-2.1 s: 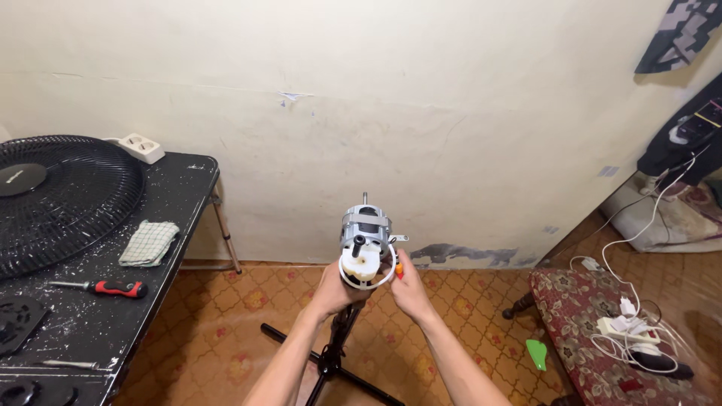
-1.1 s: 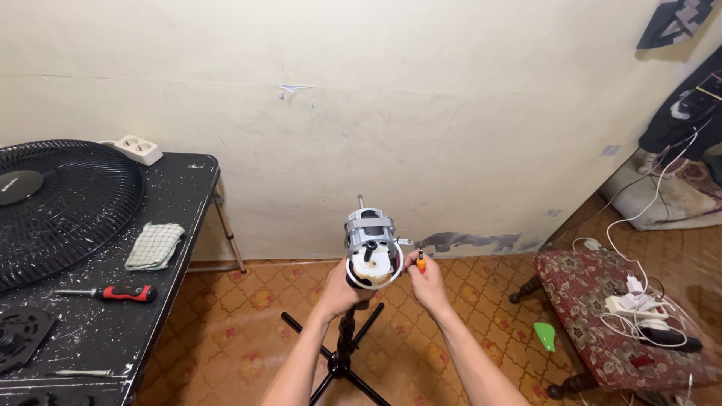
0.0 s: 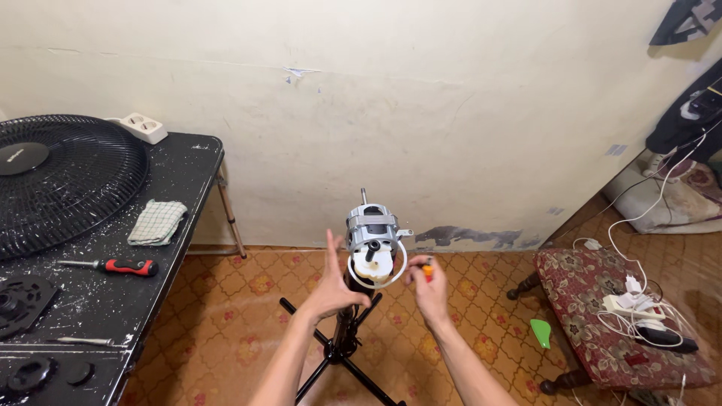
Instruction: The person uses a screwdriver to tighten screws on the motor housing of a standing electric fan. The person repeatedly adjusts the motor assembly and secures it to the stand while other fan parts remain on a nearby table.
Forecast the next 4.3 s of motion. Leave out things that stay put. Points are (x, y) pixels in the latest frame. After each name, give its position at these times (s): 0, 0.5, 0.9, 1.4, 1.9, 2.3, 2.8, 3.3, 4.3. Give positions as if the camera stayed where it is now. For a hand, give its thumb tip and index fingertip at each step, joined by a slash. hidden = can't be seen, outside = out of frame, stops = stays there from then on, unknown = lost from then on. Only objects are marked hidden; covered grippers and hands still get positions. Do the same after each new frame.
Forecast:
standing fan with exposed motor: (371, 250) (378, 237) (376, 227) (376, 226) (381, 236) (374, 263) (383, 256) (366, 219) (361, 210)
small red and orange screwdriver: (428, 270) (410, 221) (413, 219) (426, 246) (417, 253) (456, 285) (418, 273) (418, 260) (373, 252)
left hand: (374, 303)/(325, 227) (394, 261)/(371, 193) (393, 250)/(367, 188) (392, 248)/(364, 186) (388, 278)/(372, 189) (294, 316)/(302, 253) (401, 288)/(391, 234) (380, 239)/(371, 191) (367, 226)/(366, 182)
right hand: (413, 267)/(410, 262) (388, 225)/(387, 197) (393, 219)/(397, 203) (426, 242)/(414, 237) (419, 253)/(407, 245) (457, 293)/(447, 282) (427, 281)/(418, 269) (425, 278)/(422, 259) (383, 254)/(365, 251)

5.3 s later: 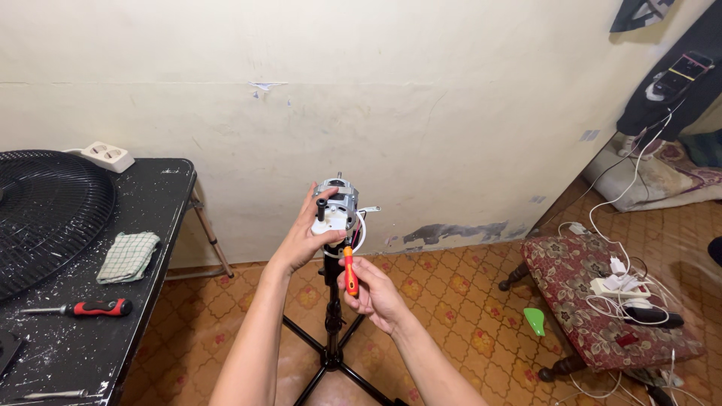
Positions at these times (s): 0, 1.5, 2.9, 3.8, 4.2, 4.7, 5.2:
standing fan with exposed motor: (336, 220) (336, 223) (338, 252) stops
small red and orange screwdriver: (350, 264) (346, 268) (93, 333) (86, 355) (77, 356) (64, 357) (64, 357)
large red and black screwdriver: (85, 309) (85, 309) (85, 309) (85, 309) (86, 311) (45, 285) (218, 256)
left hand: (343, 236)/(334, 188) (342, 241)/(335, 194) (111, 304)/(94, 305) (89, 316)/(77, 319) (125, 286)/(113, 299) (84, 273)/(66, 272) (268, 264)/(253, 245)
right hand: (357, 262)/(342, 263) (346, 262)/(343, 265) (310, 306)/(300, 291) (339, 300)/(331, 293) (296, 328)/(285, 319) (295, 326)/(285, 318) (321, 322)/(313, 285)

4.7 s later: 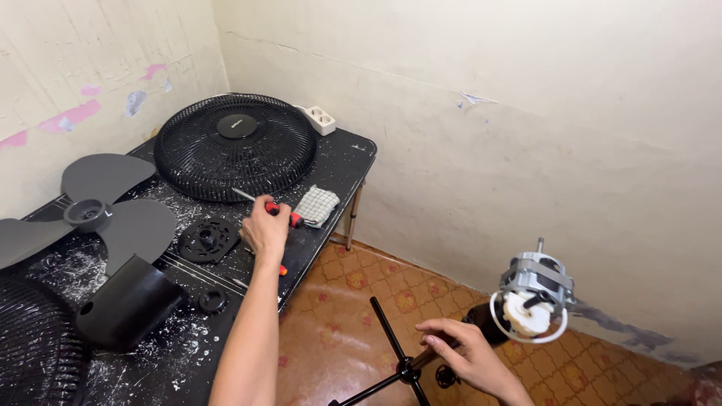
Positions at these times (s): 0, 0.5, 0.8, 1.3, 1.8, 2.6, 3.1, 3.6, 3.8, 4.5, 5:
standing fan with exposed motor: (531, 301) (531, 301) (531, 301) (528, 290) (515, 269) stops
large red and black screwdriver: (273, 208) (440, 258) (524, 335) (559, 402) (529, 353) (524, 352) (530, 357) (528, 360) (531, 359) (529, 357) (535, 356)
left hand: (283, 207)/(272, 200) (444, 276)/(441, 253) (512, 371)/(522, 340) (525, 322)/(543, 266) (518, 261)/(524, 234) (516, 262)/(522, 237) (514, 270)/(515, 217) (513, 273)/(520, 235) (515, 271)/(519, 234) (514, 275)/(521, 239) (514, 267)/(517, 230)
right hand: (430, 339)/(422, 327) (462, 353)/(465, 313) (499, 375)/(500, 333) (559, 404)/(529, 382) (521, 353)/(498, 342) (519, 357)/(494, 344) (526, 352)/(501, 339) (519, 345)/(494, 337) (526, 345)/(497, 328) (511, 337)/(498, 323) (526, 337)/(507, 308)

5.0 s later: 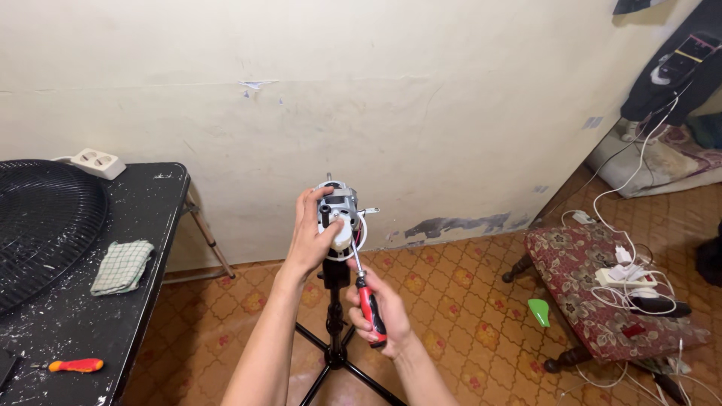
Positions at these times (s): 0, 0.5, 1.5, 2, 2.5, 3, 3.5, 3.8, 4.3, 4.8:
large red and black screwdriver: (365, 295) (363, 300) (354, 305) (355, 306) (354, 306) (350, 306) (348, 307) (351, 305) stops
left hand: (339, 223)/(327, 189) (335, 229)/(326, 195) (329, 231)/(320, 196) (327, 226)/(320, 191) (324, 228)/(323, 191) (326, 230)/(325, 192) (326, 231)/(322, 195) (329, 231)/(322, 195) (328, 227)/(317, 193) (339, 238)/(320, 192)
right hand: (369, 278)/(351, 261) (350, 290)/(354, 257) (351, 282)/(350, 252) (351, 288)/(341, 288) (359, 278)/(342, 285) (356, 277)/(340, 286) (349, 272)/(341, 281) (346, 272)/(342, 281) (349, 271)/(339, 278) (352, 285)/(344, 290)

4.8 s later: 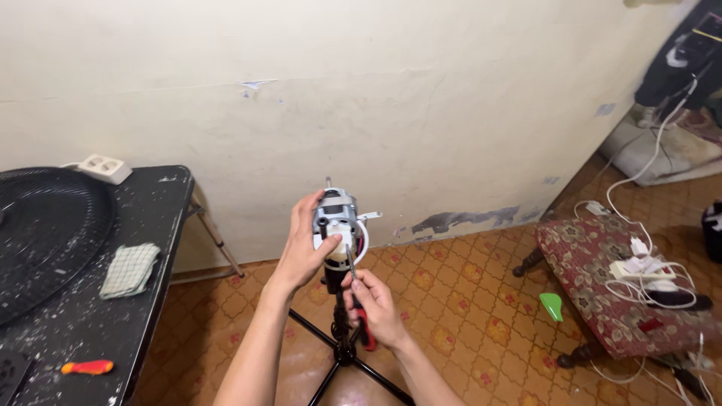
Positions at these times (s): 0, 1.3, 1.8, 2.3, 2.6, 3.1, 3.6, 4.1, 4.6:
standing fan with exposed motor: (336, 231) (321, 252) stops
small red and orange screwdriver: (81, 368) (81, 368) (81, 368) (81, 368) (81, 368) (78, 359) (84, 357) (81, 354) (198, 334)
large red and black screwdriver: (358, 302) (271, 315) (187, 311) (143, 278) (137, 298) (117, 309) (109, 317) (108, 322) (92, 330)
left hand: (340, 236)/(320, 190) (269, 353)/(246, 304) (211, 320)/(186, 286) (128, 337)/(129, 313) (113, 342)/(126, 327) (116, 341)/(133, 330) (115, 340)/(131, 330) (141, 326)/(146, 316) (305, 384)/(302, 370)
right hand: (355, 283)/(347, 288) (273, 291)/(265, 293) (198, 300)/(190, 274) (166, 292)/(169, 276) (169, 299)/(165, 281) (146, 309)/(149, 293) (142, 314)/(140, 292) (159, 328)/(160, 316) (324, 371)/(316, 360)

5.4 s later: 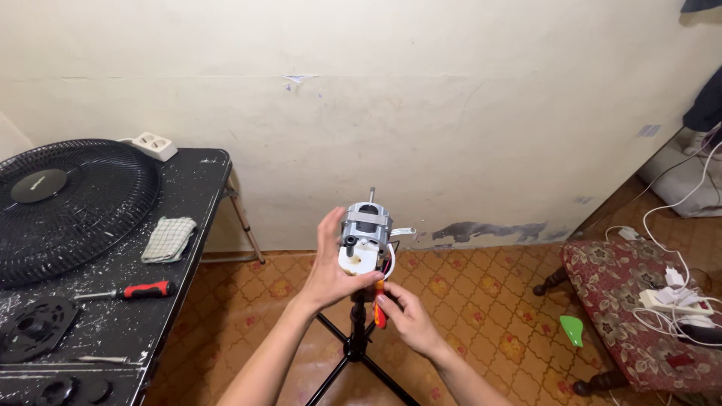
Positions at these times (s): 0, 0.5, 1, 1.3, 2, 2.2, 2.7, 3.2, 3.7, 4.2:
standing fan with exposed motor: (362, 245) (363, 210) (364, 212) (362, 212) stops
small red and orange screwdriver: (380, 300) (382, 259) (377, 257) (376, 257) (375, 255) (373, 256) (366, 257) (358, 249) stops
left hand: (378, 276)/(341, 213) (373, 223)/(351, 179) (374, 225)/(351, 177) (367, 236)/(324, 197) (379, 288)/(370, 265) (381, 281)/(365, 270) (377, 276)/(358, 269) (362, 277)/(355, 267) (363, 276)/(358, 258) (368, 280)/(362, 260)
right hand: (378, 298)/(367, 294) (385, 259)/(371, 252) (380, 257)/(367, 253) (381, 252)/(368, 252) (380, 244)/(364, 244) (380, 249)/(365, 247) (377, 244)/(362, 245) (397, 227)/(369, 228) (394, 226)/(374, 219) (380, 233)/(371, 219)

